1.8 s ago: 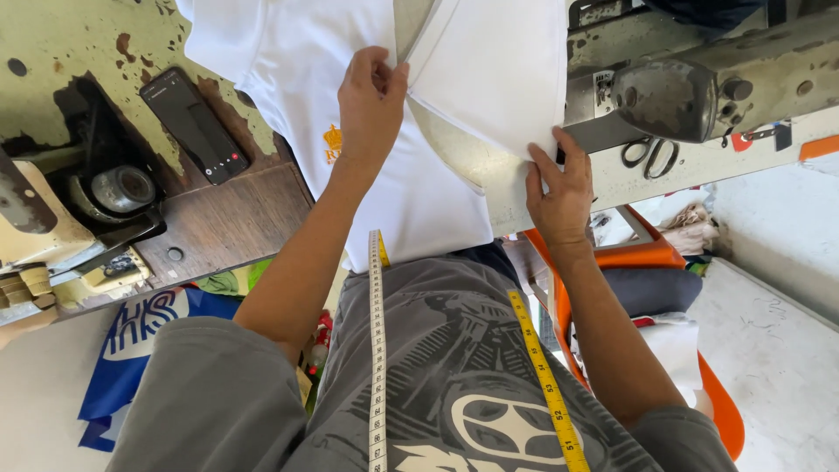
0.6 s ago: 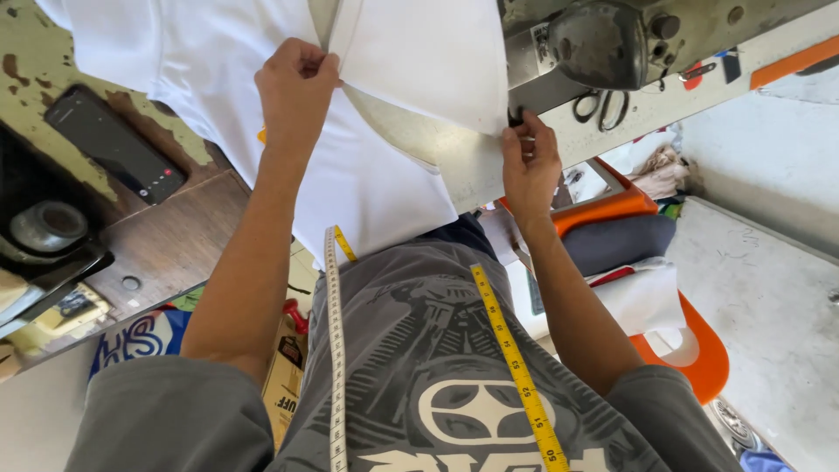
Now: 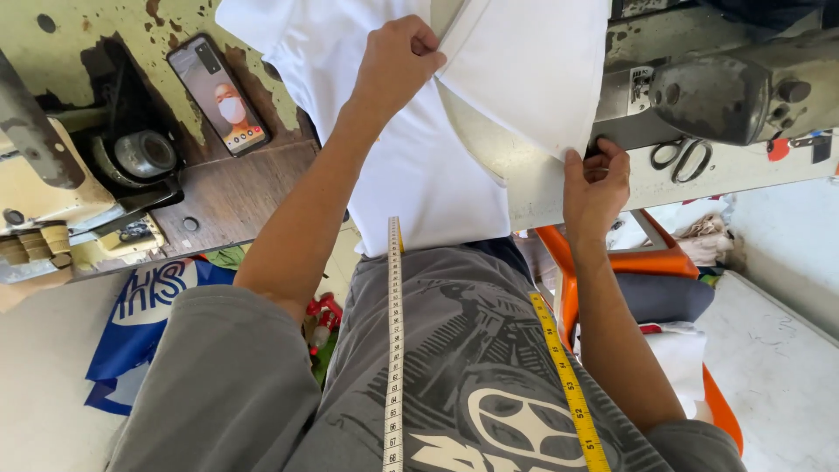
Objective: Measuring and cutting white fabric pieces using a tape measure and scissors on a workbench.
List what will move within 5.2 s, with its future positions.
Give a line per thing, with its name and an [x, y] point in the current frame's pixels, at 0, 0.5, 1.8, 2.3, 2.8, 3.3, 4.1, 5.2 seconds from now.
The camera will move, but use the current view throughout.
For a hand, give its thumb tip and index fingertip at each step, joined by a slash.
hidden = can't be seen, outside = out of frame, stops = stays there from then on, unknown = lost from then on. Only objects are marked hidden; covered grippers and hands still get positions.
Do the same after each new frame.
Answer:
white sleeve fabric piece: [527, 66] [552, 55] [533, 58] [532, 36] [530, 37] [528, 43] [516, 73] [524, 75]
black-handled tailor scissors: [683, 155] [683, 155] [534, 218] [547, 206] [546, 206] [541, 215] [544, 204] [547, 201]
left hand: [439, 58]/[435, 54] [508, 57]/[514, 26] [565, 79]/[577, 13] [552, 79]/[565, 14] [548, 78]/[562, 13] [555, 84]/[565, 20] [556, 82]/[562, 21] [549, 108]/[561, 50]
right hand: [572, 151]/[600, 142] [659, 174]/[686, 163] [519, 246]/[512, 245] [521, 237]/[517, 233] [521, 241]/[516, 232] [517, 244]/[513, 234] [517, 223]/[518, 217] [515, 222]/[523, 235]

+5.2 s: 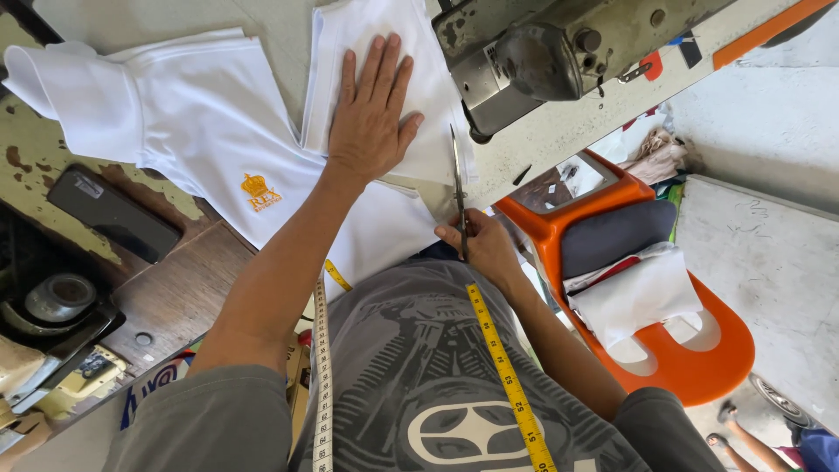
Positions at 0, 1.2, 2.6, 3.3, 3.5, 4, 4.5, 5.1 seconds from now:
white sleeve fabric piece: [387, 92] [387, 96] [369, 92] [374, 100] [383, 98] [385, 107] [387, 36] [375, 63]
black-handled tailor scissors: [460, 197] [465, 171] [431, 77] [435, 51] [437, 38] [450, 57] [591, 195] [557, 118]
left hand: [424, 112]/[410, 56] [422, 112]/[415, 74] [406, 90]/[394, 49] [409, 93]/[394, 61] [416, 94]/[397, 54] [412, 94]/[400, 52] [412, 46]/[419, 9] [346, 156]/[352, 118]
right hand: [435, 229]/[451, 236] [442, 209]/[464, 216] [398, 119]/[434, 127] [418, 92]/[427, 94] [397, 71]/[427, 90] [422, 107]/[440, 119] [557, 222]/[567, 231] [519, 148]/[540, 120]

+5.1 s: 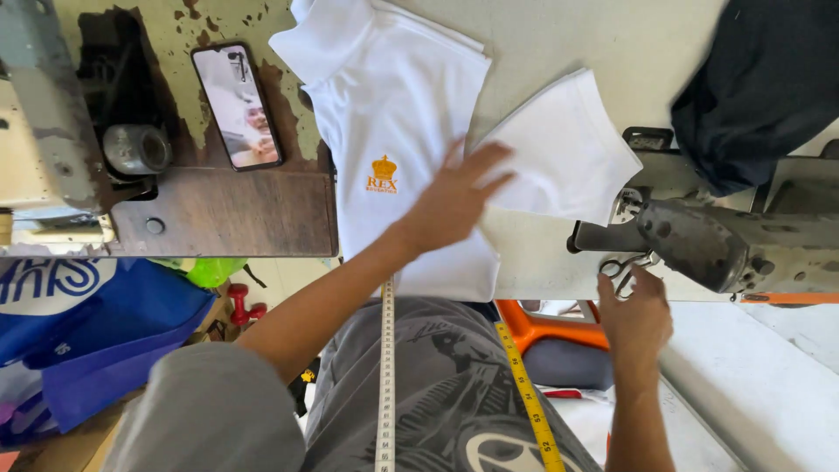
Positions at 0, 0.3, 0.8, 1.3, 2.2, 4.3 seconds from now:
white sleeve fabric piece: [561, 155] [565, 141] [548, 151] [545, 137] [536, 126] [537, 132]
left hand: [478, 200]/[509, 178] [452, 75]/[461, 66] [454, 28]/[454, 37] [457, 29]/[471, 26] [495, 47]/[486, 46] [494, 48]/[473, 49]
right hand: [602, 278]/[629, 268] [515, 183]/[504, 168] [503, 130]/[527, 99] [484, 118]/[494, 89] [474, 135]/[484, 108] [460, 186]/[472, 167]

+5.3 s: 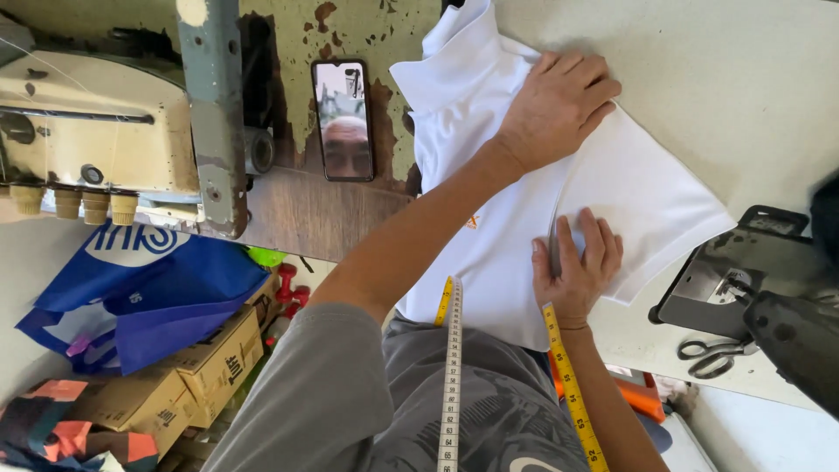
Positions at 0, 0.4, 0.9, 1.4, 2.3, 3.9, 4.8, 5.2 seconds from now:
white sleeve fabric piece: [640, 197] [644, 195] [682, 162] [686, 151] [695, 148] [691, 157] [655, 192] [648, 200]
white polo shirt with orange crown logo: [496, 216] [498, 215] [519, 198] [522, 189] [527, 169] [538, 172] [516, 178] [518, 180]
left hand: [610, 101]/[608, 97] [615, 107]/[647, 57] [676, 61]/[700, 8] [640, 65]/[657, 25] [670, 36]/[655, 37] [676, 62]/[650, 59] [575, 200]/[584, 218] [581, 224]/[589, 224]
right hand: [538, 241]/[559, 221] [542, 239]/[559, 220] [576, 205]/[588, 184] [574, 203]/[588, 183] [578, 201]/[596, 180] [586, 210]/[592, 198] [610, 269]/[599, 254] [589, 265]/[599, 256]

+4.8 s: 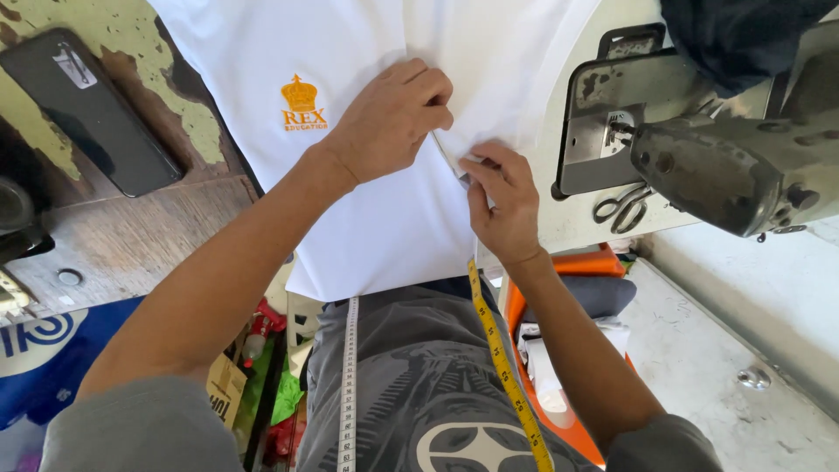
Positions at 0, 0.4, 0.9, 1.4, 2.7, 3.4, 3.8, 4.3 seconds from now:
white sleeve fabric piece: [492, 66] [489, 78] [488, 92] [479, 70] [483, 89] [482, 47] [541, 32] outside
white polo shirt with orange crown logo: [343, 111] [342, 114] [344, 117] [344, 117] [344, 117] [344, 117] [352, 121] [348, 82]
orange tailor's chalk: hidden hidden hidden [698, 224] [467, 182] [586, 176] stops
left hand: [419, 110]/[435, 127] [433, 135]/[440, 132] [449, 141]/[451, 150] [461, 147]/[460, 149] [466, 154]/[466, 154] [489, 125]/[481, 118] [541, 142]/[546, 109] [417, 65]/outside
right hand: [482, 172]/[463, 162] [461, 178]/[464, 164] [464, 197]/[464, 173] [673, 208]/[691, 207] [460, 187]/[467, 204] [599, 184]/[609, 182] [463, 246]/[491, 231] [538, 47]/outside

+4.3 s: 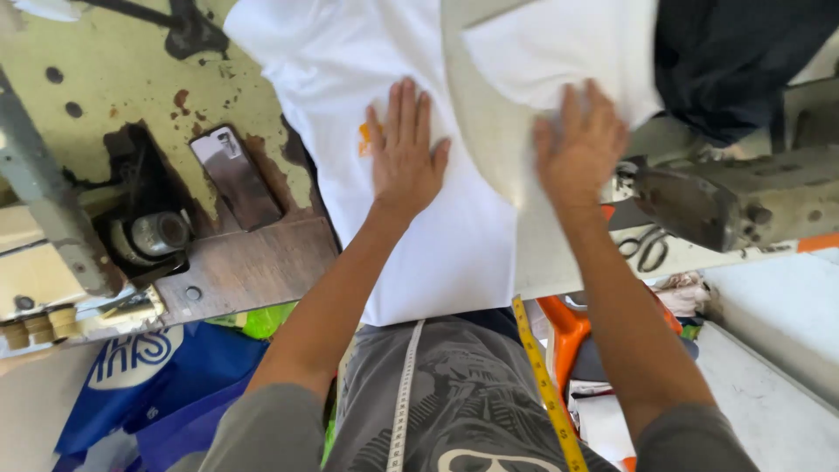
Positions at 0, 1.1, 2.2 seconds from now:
white sleeve fabric piece: [566, 55] [604, 70] [604, 70]
white polo shirt with orange crown logo: [400, 151] [444, 141] [448, 159]
black smartphone: [236, 178] [236, 178] [410, 235]
left hand: [448, 137]/[424, 93] [451, 110]/[439, 69] [437, 298]/[401, 271]
right hand: [541, 119]/[569, 86] [475, 274]/[482, 249] [414, 266]/[404, 232]

